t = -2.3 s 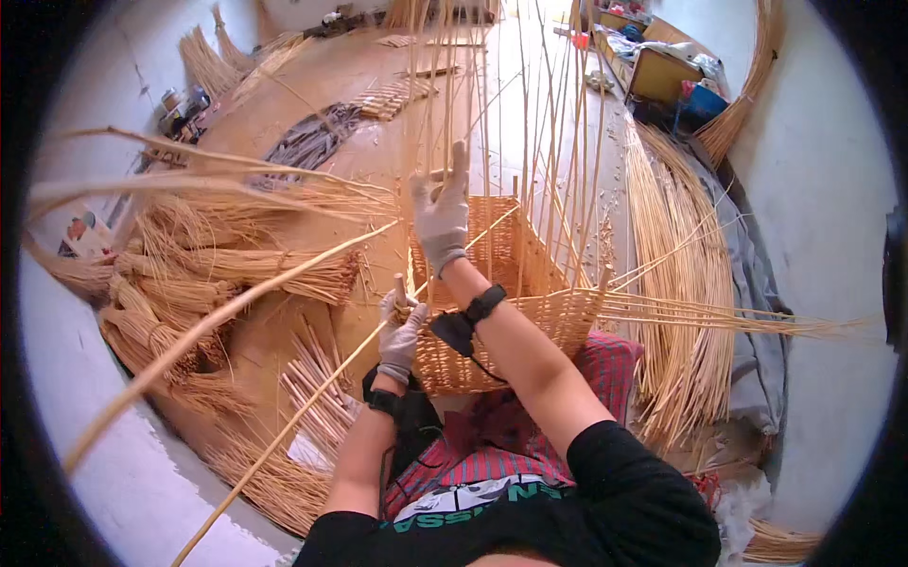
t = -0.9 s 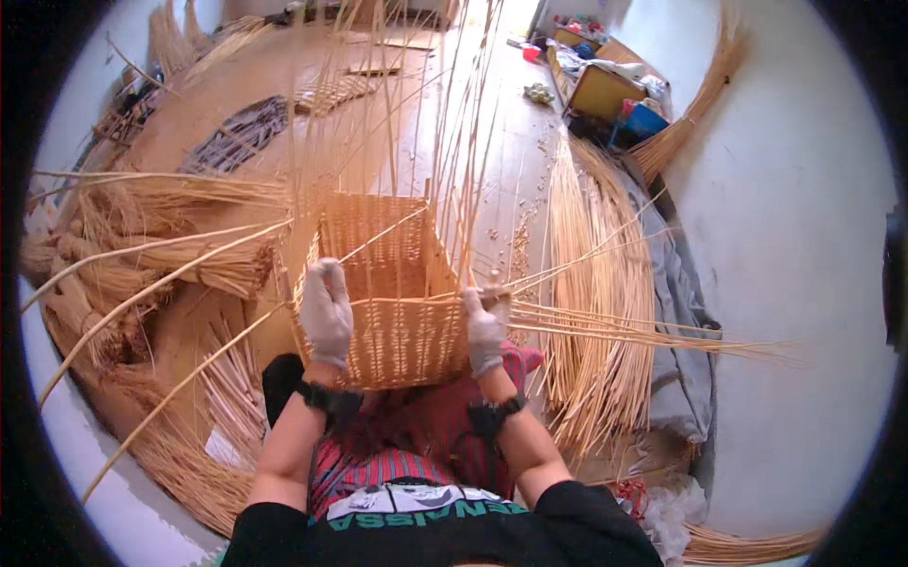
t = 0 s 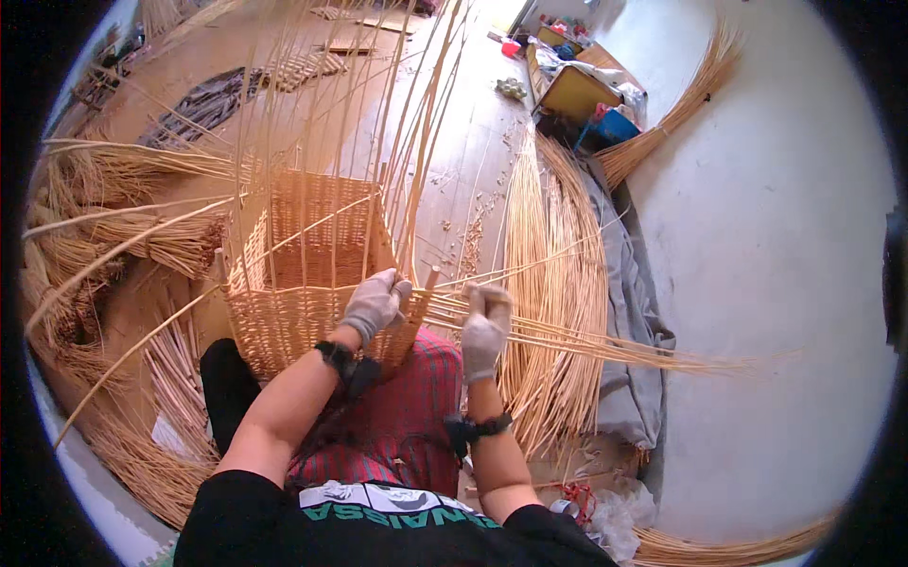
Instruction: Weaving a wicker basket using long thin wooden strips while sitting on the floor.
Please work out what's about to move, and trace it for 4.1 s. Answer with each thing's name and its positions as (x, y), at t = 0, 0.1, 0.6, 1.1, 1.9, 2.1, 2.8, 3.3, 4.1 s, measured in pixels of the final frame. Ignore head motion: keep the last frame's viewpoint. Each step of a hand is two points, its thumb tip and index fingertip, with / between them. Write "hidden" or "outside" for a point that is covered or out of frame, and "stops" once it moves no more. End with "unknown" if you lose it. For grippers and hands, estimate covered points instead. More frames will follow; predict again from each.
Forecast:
left hand: (406, 283)/(401, 287) (405, 277)/(396, 286) (397, 300)/(394, 274) (418, 307)/(422, 275) (348, 316)/(354, 310) (237, 321)/(233, 299) (239, 327)/(232, 299) (239, 312)/(230, 294) (259, 287)/(251, 275)
right hand: (470, 291)/(476, 282) (444, 242)/(453, 214) (514, 275)/(516, 267) (365, 327)/(360, 311) (430, 269)/(448, 260) (358, 253)/(371, 235) (252, 213)/(253, 211) (235, 210)/(220, 198) (318, 301)/(291, 309)

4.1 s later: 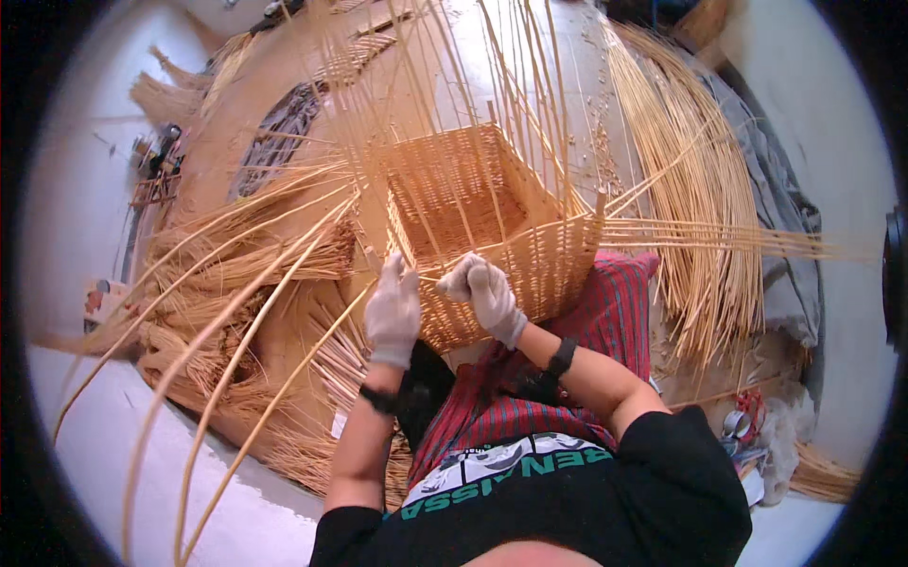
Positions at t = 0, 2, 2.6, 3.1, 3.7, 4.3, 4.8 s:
left hand: (413, 270)/(400, 262) (539, 216)/(529, 215) (483, 267)/(479, 247) (381, 316)/(373, 291) (410, 279)/(397, 269) (411, 269)/(399, 269) (402, 282)/(393, 275)
right hand: (480, 265)/(454, 281) (582, 168)/(585, 142) (560, 231)/(569, 195) (391, 425)/(385, 412) (493, 217)/(476, 224) (391, 216)/(378, 184) (523, 239)/(526, 237)

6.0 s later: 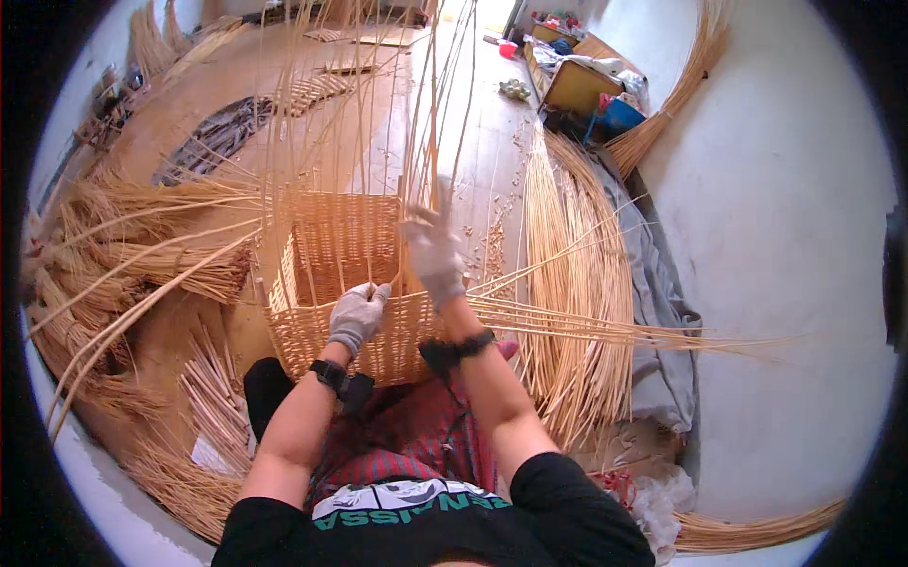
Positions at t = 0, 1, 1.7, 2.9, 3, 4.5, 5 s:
left hand: (386, 291)/(378, 304) (435, 305)/(458, 281) (439, 306)/(438, 291) (279, 314)/(272, 291) (279, 314)/(273, 292) (310, 302)/(306, 315) (301, 280)/(288, 279)
right hand: (429, 247)/(435, 220) (536, 261)/(533, 261) (442, 301)/(443, 277) (302, 200)/(306, 200) (309, 198)/(310, 200) (366, 256)/(370, 221) (417, 302)/(428, 297)

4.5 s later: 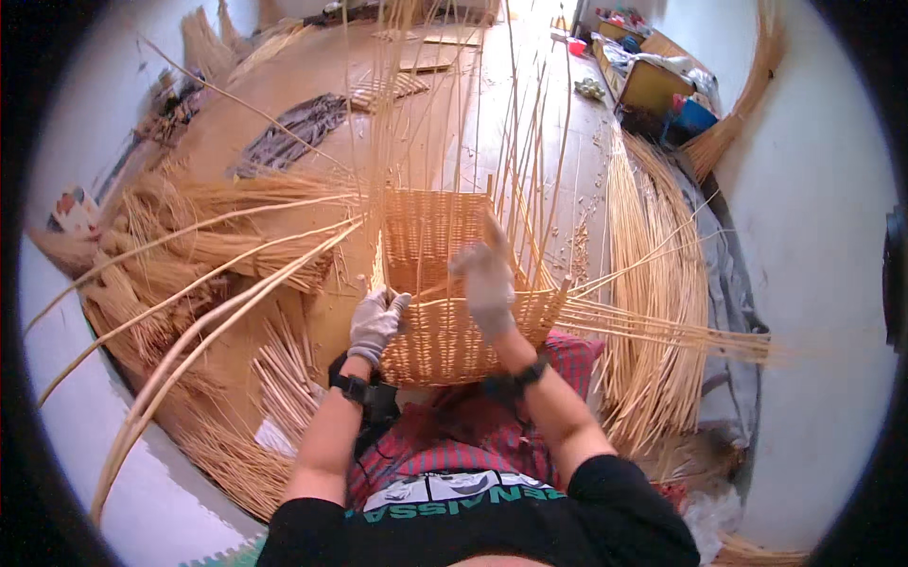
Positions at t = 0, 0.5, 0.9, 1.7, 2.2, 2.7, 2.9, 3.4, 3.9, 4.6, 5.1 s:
woven wicker basket: (454, 291) (454, 288) (451, 284) (461, 287) (466, 293) (474, 314) (492, 322) (549, 325) (528, 335) (480, 309) (472, 302)
thick wooden measuring stick: hidden hidden hidden hidden (647, 564) (647, 564) (647, 564) (652, 566) (664, 557) (485, 277) (476, 266)
left hand: (404, 295)/(398, 307) (399, 273)/(384, 271) (456, 290)/(452, 291) (504, 282)/(493, 286) (494, 283)/(483, 291) (467, 250)/(465, 256) (491, 273)/(479, 252) (554, 363)/(556, 335) (549, 387)/(553, 378) (381, 273)/(351, 245) (385, 251)/(381, 242)
right hand: (470, 253)/(474, 219) (512, 300)/(523, 296) (488, 236)/(497, 202) (557, 292)/(583, 260) (579, 303)/(576, 286) (553, 482)/(551, 484) (535, 493)/(533, 493) (653, 550)/(655, 553) (661, 555)/(658, 552) (604, 303)/(594, 286) (583, 290)/(574, 271)

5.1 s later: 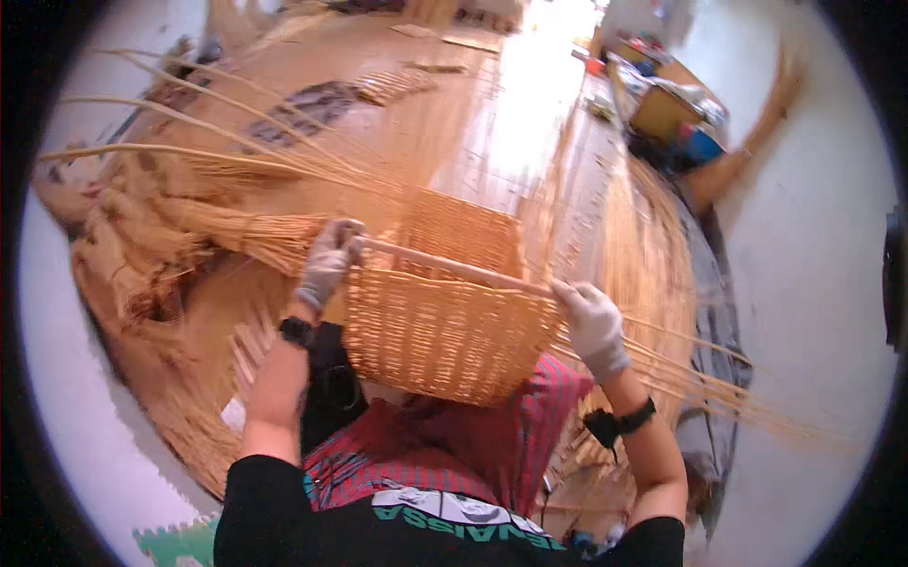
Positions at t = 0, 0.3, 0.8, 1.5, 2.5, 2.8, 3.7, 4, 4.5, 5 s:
woven wicker basket: (447, 305) (453, 301) (458, 296) (462, 291) (457, 296) (471, 276) (485, 239) (480, 243) (553, 336) (551, 362)
thick wooden measuring stick: (454, 266) (475, 271) (474, 276) (469, 279) (469, 273) (478, 268) (484, 286) (482, 284) (558, 358) outside
left hand: (363, 239)/(361, 230) (358, 235)/(356, 228) (354, 236)/(353, 230) (348, 240)/(347, 230) (378, 229)/(369, 216) (552, 301)/(557, 279) (536, 320)/(539, 294) (528, 313)/(538, 287) (567, 376)/(580, 359) (555, 410)/(572, 406)
right hand: (565, 305)/(557, 284) (582, 301)/(577, 275) (566, 303)/(552, 287) (565, 308)/(559, 303) (575, 304)/(567, 304) (571, 304)/(562, 303) (575, 313)/(561, 310) (556, 312)/(558, 303) (585, 408)/(587, 387) outside

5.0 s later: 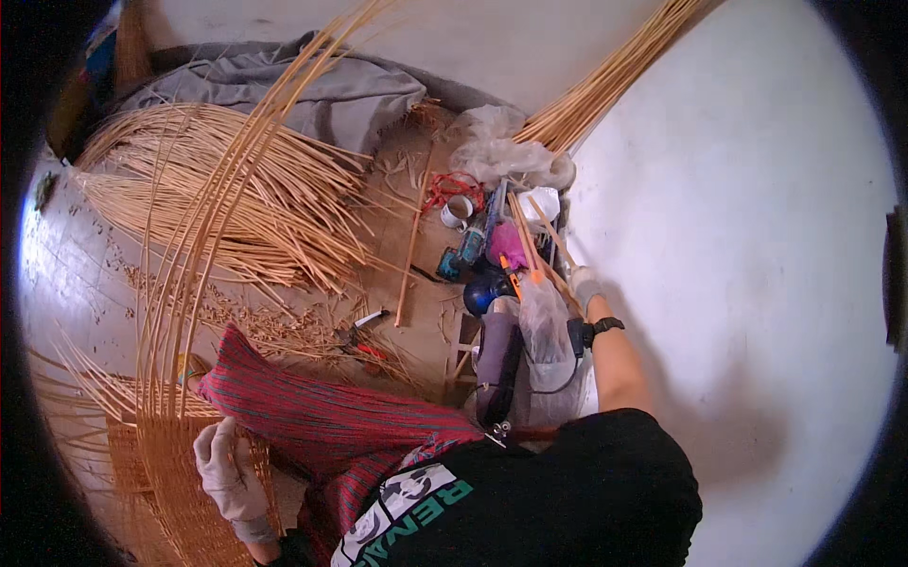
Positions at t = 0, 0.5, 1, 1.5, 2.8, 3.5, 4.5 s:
woven wicker basket: (184, 475) (192, 475) (198, 476) (133, 458) (131, 478) (154, 514) (136, 468)
left hand: (235, 444)/(226, 422) (247, 463)/(238, 444) (221, 491)/(177, 479) (130, 499)/(94, 470) (115, 489)/(91, 477) unknown
right hand: (561, 266)/(566, 274) (556, 282)/(560, 286) (410, 278)/(405, 265) (384, 407)/(373, 407) (441, 401)/(441, 397) (304, 493)/(302, 492) (345, 445)/(354, 426)

